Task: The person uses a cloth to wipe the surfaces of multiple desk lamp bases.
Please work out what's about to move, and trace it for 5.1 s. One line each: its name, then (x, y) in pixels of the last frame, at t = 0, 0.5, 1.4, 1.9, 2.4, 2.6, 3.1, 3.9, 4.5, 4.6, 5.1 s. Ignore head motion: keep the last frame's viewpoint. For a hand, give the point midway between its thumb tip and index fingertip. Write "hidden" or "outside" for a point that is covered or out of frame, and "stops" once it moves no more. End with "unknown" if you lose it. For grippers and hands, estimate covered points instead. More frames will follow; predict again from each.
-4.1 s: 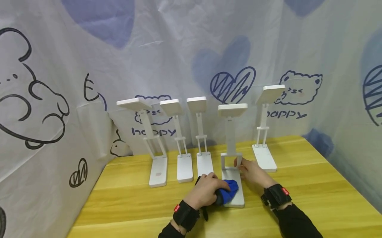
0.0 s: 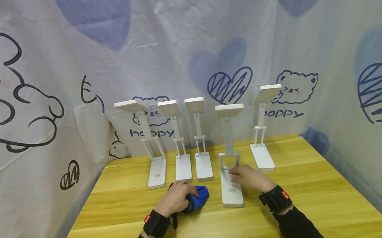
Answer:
white desk lamp with wide stand: (229, 149) (229, 148) (228, 146) (227, 138) (224, 132) (223, 130) stops
right hand: (227, 173) (218, 189) (222, 194) (222, 183) (220, 174) (219, 172) (217, 171) (237, 155) (251, 149) (251, 151) (250, 153)

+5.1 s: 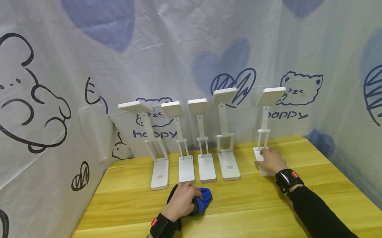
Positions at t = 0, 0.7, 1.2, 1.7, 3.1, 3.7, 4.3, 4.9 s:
blue and black cloth: (201, 202) (200, 201) (201, 202) (200, 202) (200, 201) (209, 200) (231, 193) (243, 191)
white desk lamp with narrow stand: (264, 130) (263, 131) (263, 134) (263, 138) (256, 154) stops
left hand: (196, 195) (196, 195) (197, 195) (197, 196) (196, 195) (205, 191) (226, 183) (238, 182)
right hand: (253, 155) (262, 130) (260, 133) (259, 138) (252, 151) (245, 161) stops

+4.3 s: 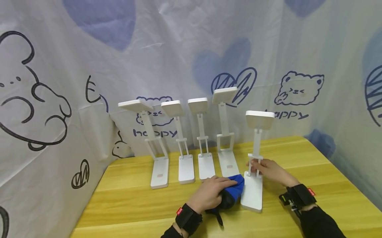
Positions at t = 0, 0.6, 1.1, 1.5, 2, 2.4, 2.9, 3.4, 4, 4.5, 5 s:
blue and black cloth: (231, 192) (243, 191) (249, 188) (252, 190) (253, 196) (248, 200) (253, 189) (257, 197) (249, 202) (251, 190) (256, 192)
left hand: (226, 182) (237, 182) (244, 181) (250, 182) (251, 190) (242, 192) (248, 181) (255, 191) (243, 195) (246, 183) (252, 183)

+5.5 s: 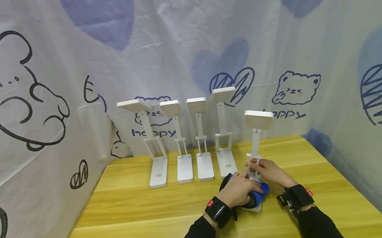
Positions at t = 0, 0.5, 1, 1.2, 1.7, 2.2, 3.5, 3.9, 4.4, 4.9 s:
blue and black cloth: (255, 196) (249, 203) (246, 193) (248, 189) (255, 195) (253, 204) (248, 191) (257, 195) (257, 205) (242, 203)
left hand: (253, 190) (243, 197) (242, 185) (243, 183) (251, 187) (247, 197) (244, 184) (253, 186) (252, 197) (235, 196)

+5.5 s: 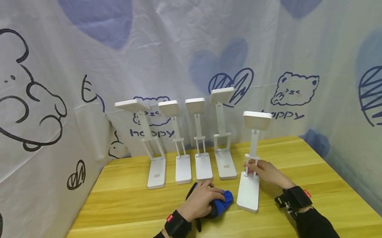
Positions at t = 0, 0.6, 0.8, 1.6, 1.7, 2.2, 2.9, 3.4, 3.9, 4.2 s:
blue and black cloth: (219, 204) (212, 204) (210, 204) (205, 202) stops
left hand: (216, 195) (210, 195) (208, 195) (202, 193) stops
right hand: (242, 163) (243, 163) (243, 163) (243, 163) (243, 163) (250, 171) (238, 185) (236, 198) (240, 194) (242, 185)

